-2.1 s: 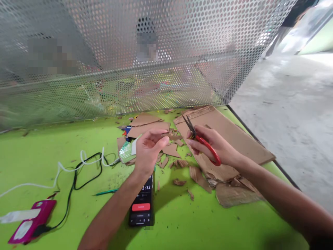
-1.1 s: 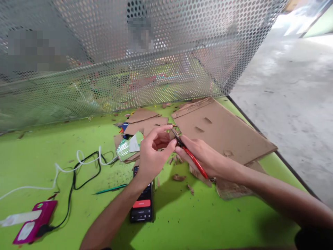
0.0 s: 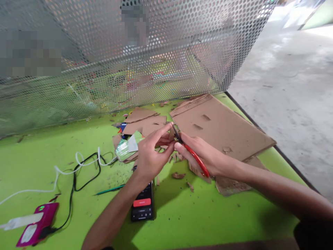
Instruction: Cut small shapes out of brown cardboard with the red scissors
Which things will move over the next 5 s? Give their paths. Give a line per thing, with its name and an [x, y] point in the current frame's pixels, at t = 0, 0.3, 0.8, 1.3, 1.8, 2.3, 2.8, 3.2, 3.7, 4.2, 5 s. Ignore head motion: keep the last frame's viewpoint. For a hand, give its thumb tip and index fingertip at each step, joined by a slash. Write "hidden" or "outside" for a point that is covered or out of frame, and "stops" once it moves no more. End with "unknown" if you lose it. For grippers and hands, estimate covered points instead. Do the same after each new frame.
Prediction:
red-handled scissors: [187, 147] [187, 147] [185, 152] [187, 153] [188, 151] [189, 151] [190, 151] stops
left hand: [176, 142]/[174, 125] [172, 137]/[171, 124] [171, 140]/[170, 125] [173, 142]/[169, 129] [172, 142]/[170, 128] [172, 142]/[171, 129] [173, 143]/[173, 129] [173, 143]/[173, 129] [173, 143]/[174, 128] [175, 140]/[174, 141] [173, 141]/[173, 145]
right hand: [173, 146]/[179, 151] [173, 146]/[178, 151] [170, 150]/[174, 152] [169, 151]/[174, 152] [171, 151]/[177, 152] [172, 151]/[177, 152] [173, 152]/[179, 154] [173, 154]/[178, 154] [174, 151]/[183, 154] [181, 149]/[189, 153] [181, 150]/[186, 154]

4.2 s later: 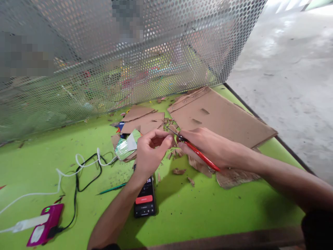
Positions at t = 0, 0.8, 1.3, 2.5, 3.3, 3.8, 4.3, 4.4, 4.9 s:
red-handled scissors: [192, 147] [190, 148] [190, 149] [189, 149] [187, 148] [193, 138] [193, 139] [195, 139] [188, 147]
small brown cardboard piece: [173, 133] [172, 134] [172, 135] [172, 135] [168, 134] [166, 135] [172, 136] [172, 135] [164, 131]
left hand: [172, 137]/[171, 138] [171, 138]/[171, 142] [171, 138]/[170, 143] [171, 138]/[169, 144] [168, 136]/[166, 142] [163, 140]/[165, 140] [166, 142]/[169, 141] [166, 141]/[166, 137] [166, 137]/[163, 121]
right hand: [179, 145]/[187, 149] [178, 147]/[184, 150] [177, 145]/[185, 151] [177, 146]/[186, 151] [176, 147]/[181, 150] [175, 140]/[179, 145] [176, 142]/[176, 143] [178, 138]/[177, 141] [171, 146]/[180, 148]

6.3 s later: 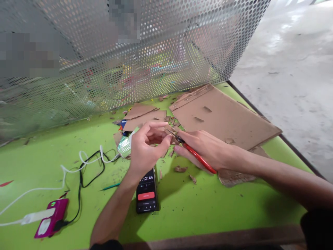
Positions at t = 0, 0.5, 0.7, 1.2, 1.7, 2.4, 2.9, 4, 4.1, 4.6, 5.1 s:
red-handled scissors: [189, 148] [197, 133] [199, 133] [201, 133] [205, 133] [198, 144] [196, 145] [189, 149] [189, 149] [189, 151] [188, 153]
small brown cardboard piece: [171, 133] [175, 134] [175, 134] [177, 134] [178, 134] [171, 134] [172, 135] [168, 132] [168, 132] [172, 135] [172, 135]
left hand: [171, 137]/[167, 125] [169, 141]/[174, 142] [169, 145]/[174, 146] [169, 144]/[172, 148] [171, 144]/[171, 143] [168, 134]/[166, 125] [170, 135]/[165, 129] [168, 136]/[163, 125] [170, 137]/[166, 126] [171, 141]/[170, 129] [173, 142]/[169, 131]
right hand: [171, 149]/[178, 147] [177, 133]/[182, 141] [179, 135]/[186, 144] [179, 135]/[184, 139] [183, 137]/[185, 138] [177, 148]/[185, 157] [175, 147]/[180, 152] [170, 149]/[176, 148] [170, 150]/[176, 149] [168, 154]/[177, 152] [168, 154]/[178, 152]

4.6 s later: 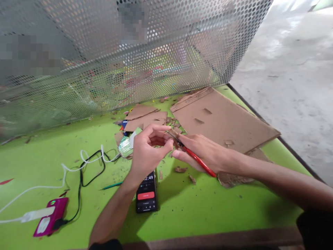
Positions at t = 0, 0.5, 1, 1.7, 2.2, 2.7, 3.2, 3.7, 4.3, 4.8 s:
left hand: [172, 141]/[171, 129] [174, 142]/[169, 131] [174, 142]/[168, 131] [173, 144]/[169, 131] [174, 142]/[169, 131] [175, 142]/[167, 131] [175, 142]/[167, 133] stops
right hand: [169, 154]/[177, 152] [168, 154]/[178, 152] [169, 152]/[178, 153] [169, 152]/[180, 154] [169, 150]/[180, 155] [171, 149]/[184, 156] [170, 148]/[182, 155] [171, 148]/[181, 154] [171, 148]/[180, 155] [171, 148]/[183, 155]

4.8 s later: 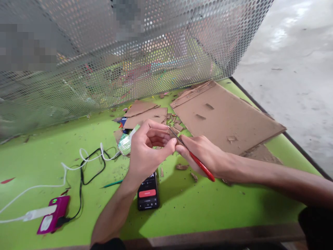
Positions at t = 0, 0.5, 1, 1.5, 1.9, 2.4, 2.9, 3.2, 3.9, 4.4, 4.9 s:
left hand: [177, 141]/[167, 132] [177, 142]/[167, 133] [177, 141]/[165, 133] [172, 140]/[161, 127] [172, 138]/[166, 127] [172, 138]/[169, 127] [170, 137]/[164, 125] [171, 139]/[166, 129] [172, 137]/[166, 133] stops
right hand: [172, 146]/[184, 153] [173, 148]/[179, 151] [173, 146]/[182, 152] [172, 151]/[182, 153] [172, 148]/[185, 151] [172, 149]/[184, 150] [170, 150]/[180, 146] [169, 151]/[178, 145] [172, 147]/[187, 150] stops

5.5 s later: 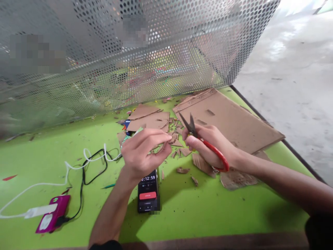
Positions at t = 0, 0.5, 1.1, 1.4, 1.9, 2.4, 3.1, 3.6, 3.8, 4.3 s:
red-handled scissors: [201, 140] [203, 137] [208, 135] [202, 142] [198, 141] [197, 140] [193, 147] [202, 136] [201, 138] [197, 148]
small brown cardboard piece: [174, 137] [180, 140] [179, 137] [176, 138] [178, 139] [173, 135] [169, 131] [167, 125] [164, 124] [169, 125]
left hand: [167, 144]/[173, 140] [176, 149]/[181, 150] [173, 140]/[174, 144] [168, 134]/[169, 140] [172, 136]/[176, 132] [164, 131]/[164, 126] [165, 130]/[164, 124] [161, 129]/[160, 125] [160, 129]/[159, 125] [163, 129]/[159, 124]
right hand: [182, 138]/[187, 145] [182, 142]/[185, 142] [185, 135]/[189, 136] [180, 143]/[183, 144] [180, 140]/[184, 148] [178, 140]/[187, 153] [176, 149]/[183, 151] [183, 134]/[198, 142] [183, 136]/[199, 145] [179, 152]/[195, 156]

